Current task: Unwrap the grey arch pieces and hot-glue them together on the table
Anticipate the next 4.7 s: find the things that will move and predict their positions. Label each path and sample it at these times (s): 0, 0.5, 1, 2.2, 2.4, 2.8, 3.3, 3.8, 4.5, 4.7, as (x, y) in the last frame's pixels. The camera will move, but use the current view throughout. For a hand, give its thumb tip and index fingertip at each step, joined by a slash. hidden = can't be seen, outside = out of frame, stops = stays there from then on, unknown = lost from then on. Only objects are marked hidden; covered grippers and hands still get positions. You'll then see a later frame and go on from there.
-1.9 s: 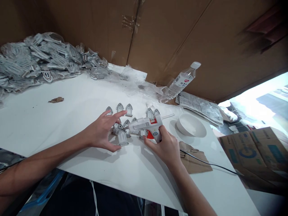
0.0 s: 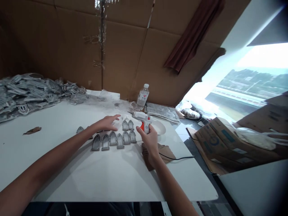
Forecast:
white hot glue gun: (143, 118) (142, 119) (139, 120) (125, 128) (125, 129) (124, 129) (122, 132) (122, 132) (123, 131) (123, 130)
grey arch piece: (125, 125) (126, 126) (114, 137) (98, 142) (98, 142) (100, 145) (101, 147) (101, 147) (100, 144) (99, 141)
left hand: (117, 130)/(121, 115) (125, 132)/(128, 120) (111, 141)/(116, 128) (95, 149)/(101, 133) (95, 150)/(100, 132) (95, 155)/(100, 129) (97, 154)/(103, 129) (98, 155)/(103, 129) (96, 152)/(102, 128) (96, 149)/(100, 127)
right hand: (137, 126)/(146, 131) (136, 127)/(144, 131) (134, 129)/(144, 133) (124, 139)/(133, 138) (124, 139)/(133, 138) (126, 140)/(132, 139) (121, 141)/(130, 139) (121, 142)/(130, 139) (122, 140)/(131, 138) (122, 140)/(132, 138)

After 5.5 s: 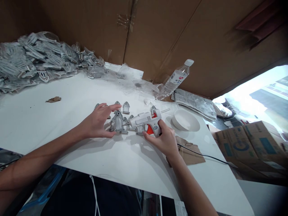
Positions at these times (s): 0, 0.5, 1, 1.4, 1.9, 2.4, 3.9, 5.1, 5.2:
white hot glue gun: (148, 120) (146, 121) (146, 121) (147, 121) (148, 120) (153, 117) (192, 109) (147, 120) (147, 120)
grey arch piece: (118, 122) (118, 121) (118, 122) (118, 119) (117, 118) (97, 104) (92, 108) stops
grey arch piece: (153, 109) (153, 109) (153, 109) (153, 109) (153, 109) hidden (159, 109) (116, 122) (116, 122)
left hand: (115, 131)/(122, 107) (115, 131)/(121, 108) (115, 131)/(121, 108) (115, 130)/(121, 107) (116, 128)/(120, 104) (98, 111)/(96, 88) (153, 116)/(160, 100) (114, 131)/(120, 108) (114, 131)/(120, 109)
right hand: (144, 132)/(157, 130) (143, 132)/(156, 130) (143, 132)/(155, 130) (144, 132)/(156, 130) (145, 131)/(157, 130) (149, 128)/(163, 129) (183, 116)/(184, 124) (142, 131)/(156, 131) (144, 131)/(155, 131)

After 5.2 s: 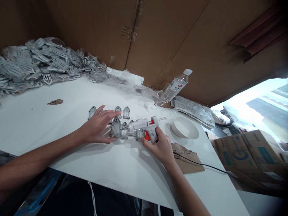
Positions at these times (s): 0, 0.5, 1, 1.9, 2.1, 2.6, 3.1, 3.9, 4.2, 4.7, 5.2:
white hot glue gun: (147, 125) (145, 126) (143, 127) (146, 126) (146, 126) (147, 125) (146, 126) (145, 126) (145, 126) (146, 125) (157, 119)
grey arch piece: (117, 128) (117, 128) (116, 127) (115, 124) (115, 123) (119, 136) (119, 137) (119, 138) (119, 138) (118, 136) (119, 130)
left hand: (114, 135)/(121, 114) (114, 135)/(121, 113) (113, 134)/(121, 114) (113, 132)/(119, 111) (113, 131)/(118, 110) (115, 145)/(122, 115) (116, 145)/(122, 114) (116, 147)/(123, 115) (116, 147)/(124, 116) (115, 145)/(125, 119) (115, 139)/(122, 111)
right hand: (143, 137)/(155, 137) (141, 137)/(154, 137) (141, 138)/(152, 137) (142, 137)/(154, 137) (142, 138)/(154, 137) (147, 137)/(157, 138) (142, 137)/(155, 138) (142, 137)/(153, 137) (142, 137)/(154, 137) (144, 137)/(155, 137) (150, 132)/(161, 134)

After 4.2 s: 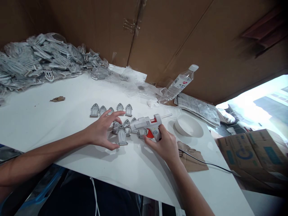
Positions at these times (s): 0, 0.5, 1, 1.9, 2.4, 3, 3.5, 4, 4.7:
white hot glue gun: (149, 124) (150, 123) (163, 117) (208, 155) (197, 156) (214, 170) stops
grey arch piece: (122, 136) (121, 134) (122, 127) (93, 104) (91, 104) (91, 110) stops
left hand: (118, 145)/(127, 113) (117, 143)/(128, 116) (118, 137)/(125, 108) (92, 111)/(90, 86) (90, 109)/(88, 84) (88, 114)/(94, 94) (92, 116)/(96, 97) (92, 114)/(95, 95) (92, 116)/(98, 97)
right hand: (145, 135)/(157, 135) (147, 135)/(158, 135) (153, 130)/(165, 132) (193, 158)/(195, 161) (191, 160)/(197, 161) (160, 141)/(161, 122) (159, 138)/(156, 124) (151, 139)/(146, 123) (144, 145)/(139, 127)

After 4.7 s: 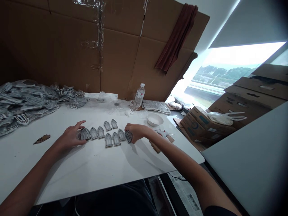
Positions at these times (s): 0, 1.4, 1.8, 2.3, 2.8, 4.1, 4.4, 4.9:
grey arch piece: (108, 126) (108, 126) (108, 126) (108, 126) (108, 126) (100, 131) stops
left hand: (85, 140)/(85, 122) (94, 139)/(93, 123) (89, 140)/(92, 122) (91, 139)/(92, 125) (94, 137)/(90, 127) (101, 137)/(104, 127) (102, 137)/(105, 128) (103, 137)/(107, 128)
right hand: (133, 143)/(126, 133) (124, 142)/(119, 132) (124, 142)/(118, 132) (124, 142)/(118, 132) (124, 142)/(118, 132) (124, 141)/(118, 131) (123, 141)/(116, 130) (119, 146)/(114, 136)

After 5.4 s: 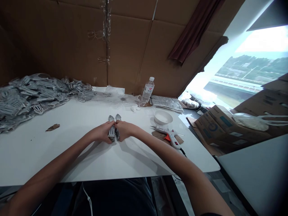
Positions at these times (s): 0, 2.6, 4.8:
folded newspaper: hidden (189, 201) (197, 202)
right hand: (119, 139)/(115, 131) (206, 186)/(206, 191) (221, 211)/(215, 209)

